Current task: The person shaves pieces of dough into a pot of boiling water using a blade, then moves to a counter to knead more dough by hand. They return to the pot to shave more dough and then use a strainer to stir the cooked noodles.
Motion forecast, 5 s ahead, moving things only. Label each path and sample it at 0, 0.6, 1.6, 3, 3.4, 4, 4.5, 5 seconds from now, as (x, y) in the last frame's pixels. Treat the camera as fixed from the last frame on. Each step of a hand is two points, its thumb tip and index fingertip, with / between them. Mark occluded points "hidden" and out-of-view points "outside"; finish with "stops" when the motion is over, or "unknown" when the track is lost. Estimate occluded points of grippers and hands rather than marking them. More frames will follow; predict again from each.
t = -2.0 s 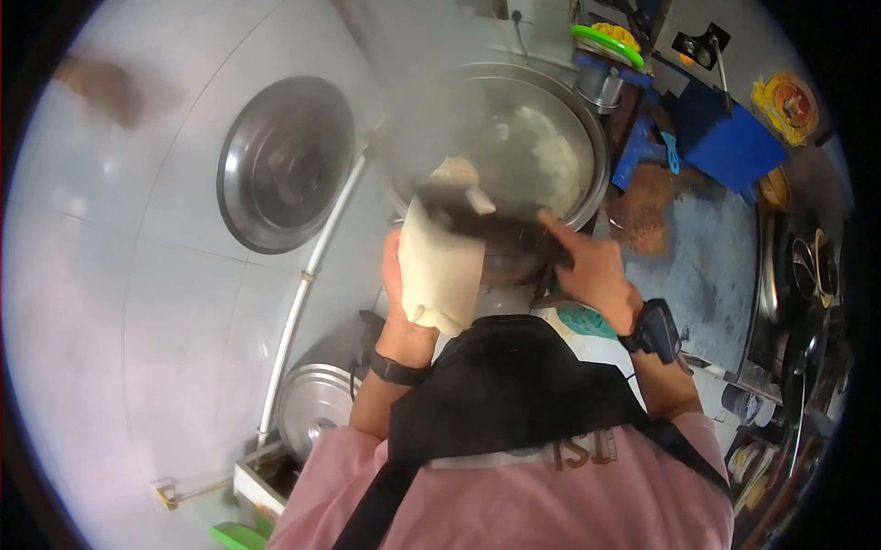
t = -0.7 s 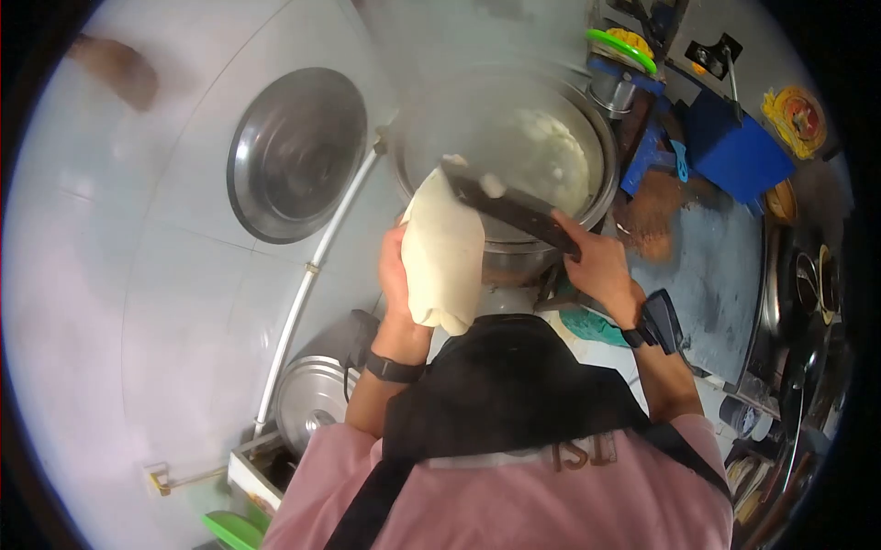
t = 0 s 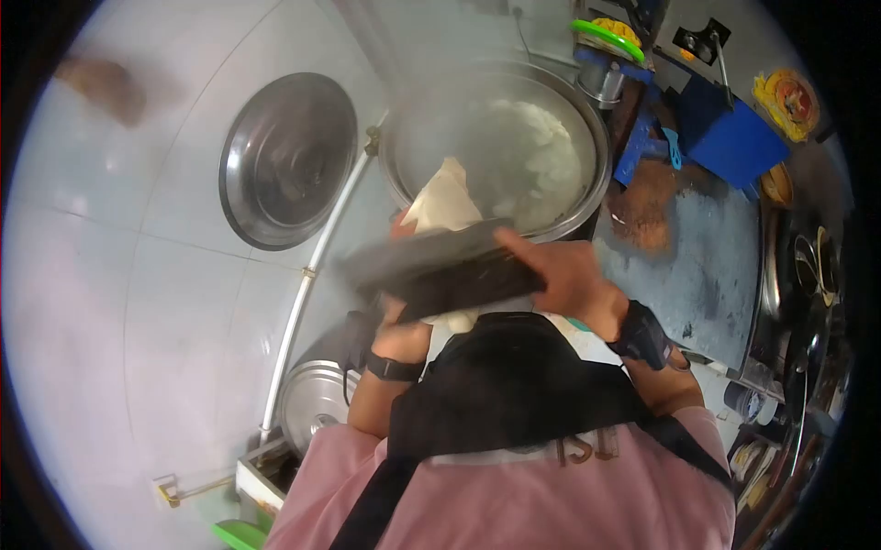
pale dough lump: (443, 220) (445, 254) (443, 216) (418, 237) (421, 237) (432, 192) (440, 201) (436, 246)
wooden-handled cleaver: (452, 271) (518, 212) (430, 298) (501, 185) (489, 201) (454, 233) (422, 272) (473, 197)
left hand: (411, 232)/(422, 212) (410, 231)/(424, 204) (453, 254)/(453, 244) (385, 232)/(413, 206) (390, 225)/(410, 204) (397, 220)/(420, 206) (445, 231)/(429, 212) (402, 227)/(431, 214)
right hand: (541, 286)/(506, 235) (578, 258)/(564, 206) (533, 298)/(490, 246) (557, 237)/(537, 192) (554, 242)/(530, 192) (529, 261)/(503, 208) (522, 273)/(490, 222) (547, 244)/(529, 198)

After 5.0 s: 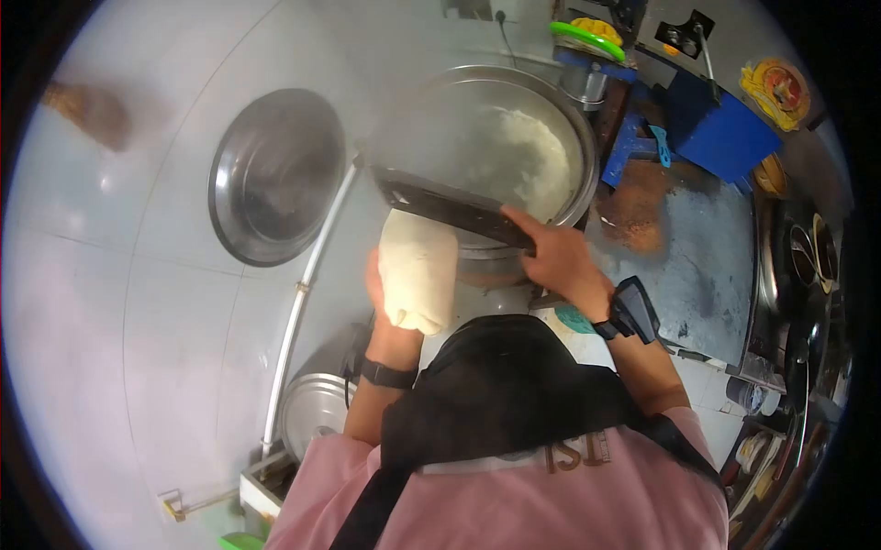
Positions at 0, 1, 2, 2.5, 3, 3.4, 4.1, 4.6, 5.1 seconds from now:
pale dough lump: (418, 261) (432, 251) (416, 249) (425, 201) (429, 217) (423, 226) (423, 274) (425, 272) (421, 217)
wooden-handled cleaver: (454, 210) (417, 354) (469, 202) (446, 240) (412, 291) (425, 291) (481, 215) (457, 240) (414, 274)
left hand: (384, 244)/(413, 230) (415, 242)/(420, 231) (381, 223)/(406, 215) (410, 224)/(417, 213) (415, 232)/(421, 225) (402, 240)/(417, 228) (388, 249)/(404, 250) (392, 243)/(408, 233) (406, 237)/(414, 226)
right hand: (532, 254)/(511, 208) (520, 342)/(462, 302) (527, 255)/(507, 201) (531, 269)/(496, 212) (520, 282)/(483, 231) (523, 283)/(493, 234) (543, 265)/(518, 217) (533, 270)/(501, 222) (510, 268)/(476, 224)

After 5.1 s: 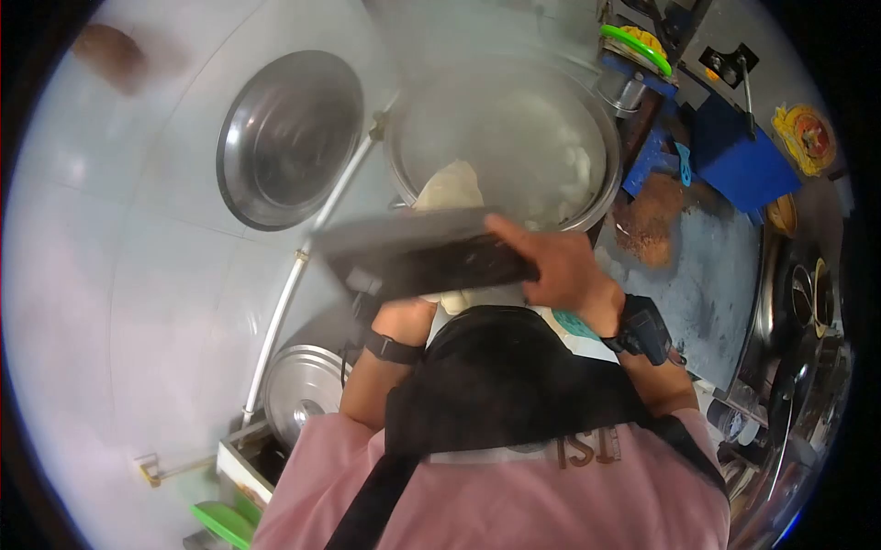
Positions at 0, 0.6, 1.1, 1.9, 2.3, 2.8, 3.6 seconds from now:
pale dough lump: (449, 197) (447, 254) (446, 246) (449, 212) (445, 212) (437, 211) (435, 259)
wooden-handled cleaver: (434, 256) (488, 223) (519, 189) (440, 291) (426, 299) (451, 270) (459, 230)
left hand: (431, 216)/(439, 205) (414, 220)/(433, 213) (412, 218)/(437, 206) (424, 221)/(435, 196) (422, 215)/(444, 197) (398, 220)/(426, 205) (406, 212)/(433, 204)
right hand: (533, 262)/(507, 212) (550, 259)/(524, 210) (569, 246)/(556, 194) (536, 290)/(506, 237) (532, 293)/(497, 241) (537, 278)/(506, 229) (537, 265)/(511, 211)

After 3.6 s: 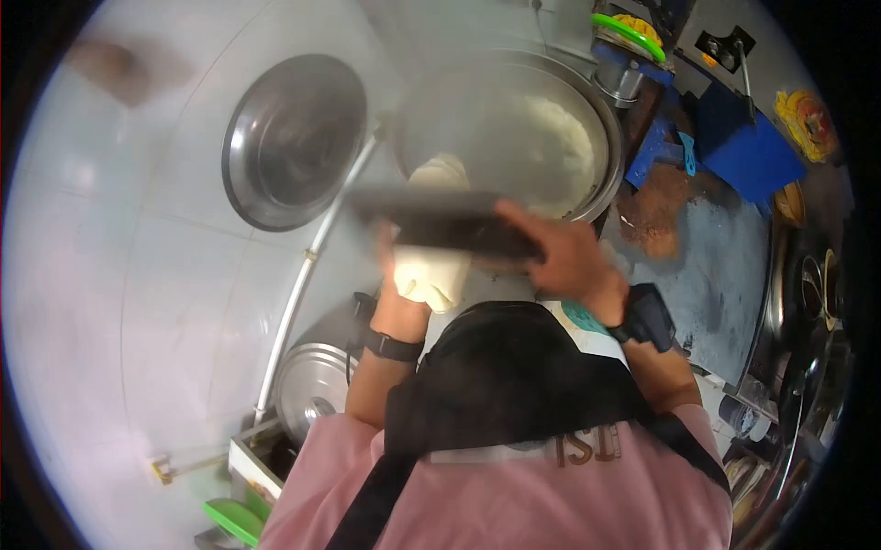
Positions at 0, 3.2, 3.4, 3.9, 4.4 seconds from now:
pale dough lump: (432, 254) (422, 208) (434, 177) (429, 211) (431, 227)
wooden-handled cleaver: (454, 225) (514, 171) (415, 250) (525, 156) (548, 154)
left hand: (402, 209)/(429, 200) (431, 179)/(432, 163) (429, 208)/(428, 187) (443, 185)/(442, 164) (431, 217)/(442, 209)
right hand: (534, 259)/(505, 204) (564, 235)/(550, 182) (529, 260)/(490, 202) (556, 206)/(546, 169) (579, 218)/(577, 189)

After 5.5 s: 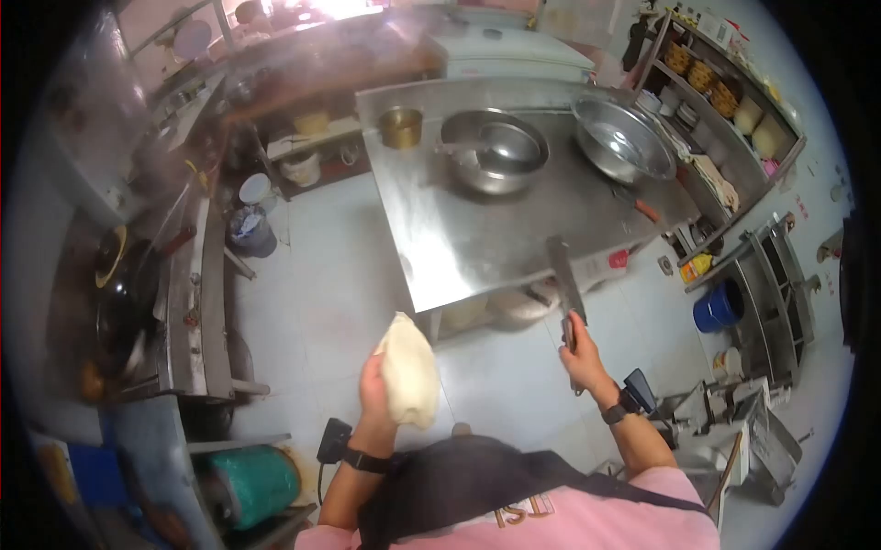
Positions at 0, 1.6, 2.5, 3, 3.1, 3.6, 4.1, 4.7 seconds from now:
pale dough lump: (409, 370) hidden (485, 248) (505, 241) (507, 247) (502, 244) (497, 240) hidden
wooden-handled cleaver: (567, 296) (580, 182) stops
steel mixing bowl holding a ladle: (494, 151) (494, 151) (494, 151) (489, 141) (496, 137) (517, 123) stops
steel water ladle: (504, 147) (504, 147) (504, 147) (503, 140) (508, 136) (531, 124) stops
left hand: (378, 357)/(401, 341) (474, 254)/(468, 260) (450, 211)/(449, 225) (498, 196)/(487, 208) (499, 204)/(487, 214) (517, 220)/(506, 219) (485, 204)/(478, 206) (481, 227)/(480, 234)
right hand: (564, 350)/(569, 317) (480, 224)/(475, 221) (496, 241)/(499, 231) (514, 163)/(506, 171) (518, 159)/(513, 164) (526, 177)/(520, 177) (468, 198)/(464, 202) (485, 220)/(485, 223)

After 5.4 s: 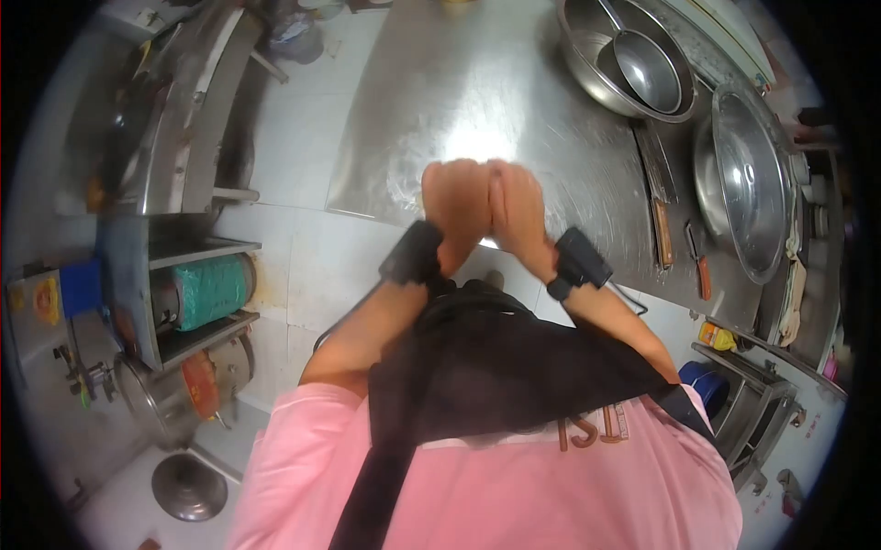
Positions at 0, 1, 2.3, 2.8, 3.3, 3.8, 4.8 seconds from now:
pale dough lump: hidden (491, 165) (491, 176) (400, 177) (187, 402) (142, 440) (144, 467)
wooden-handled cleaver: (657, 186) (657, 186) (647, 184) (633, 248) (205, 378) (159, 439) (159, 462)
left hand: (492, 191)/(488, 182) (497, 123)/(490, 125) (507, 205)/(515, 152) (356, 159)/(383, 134) (180, 410)/(179, 389) (151, 456)/(140, 435) (150, 475)/(143, 464)
right hand: (493, 183)/(491, 167) (511, 116)/(509, 116) (656, 231)/(672, 212) (620, 307)/(637, 276) (211, 359)/(183, 380) (138, 405)/(136, 423) (140, 439)/(138, 453)

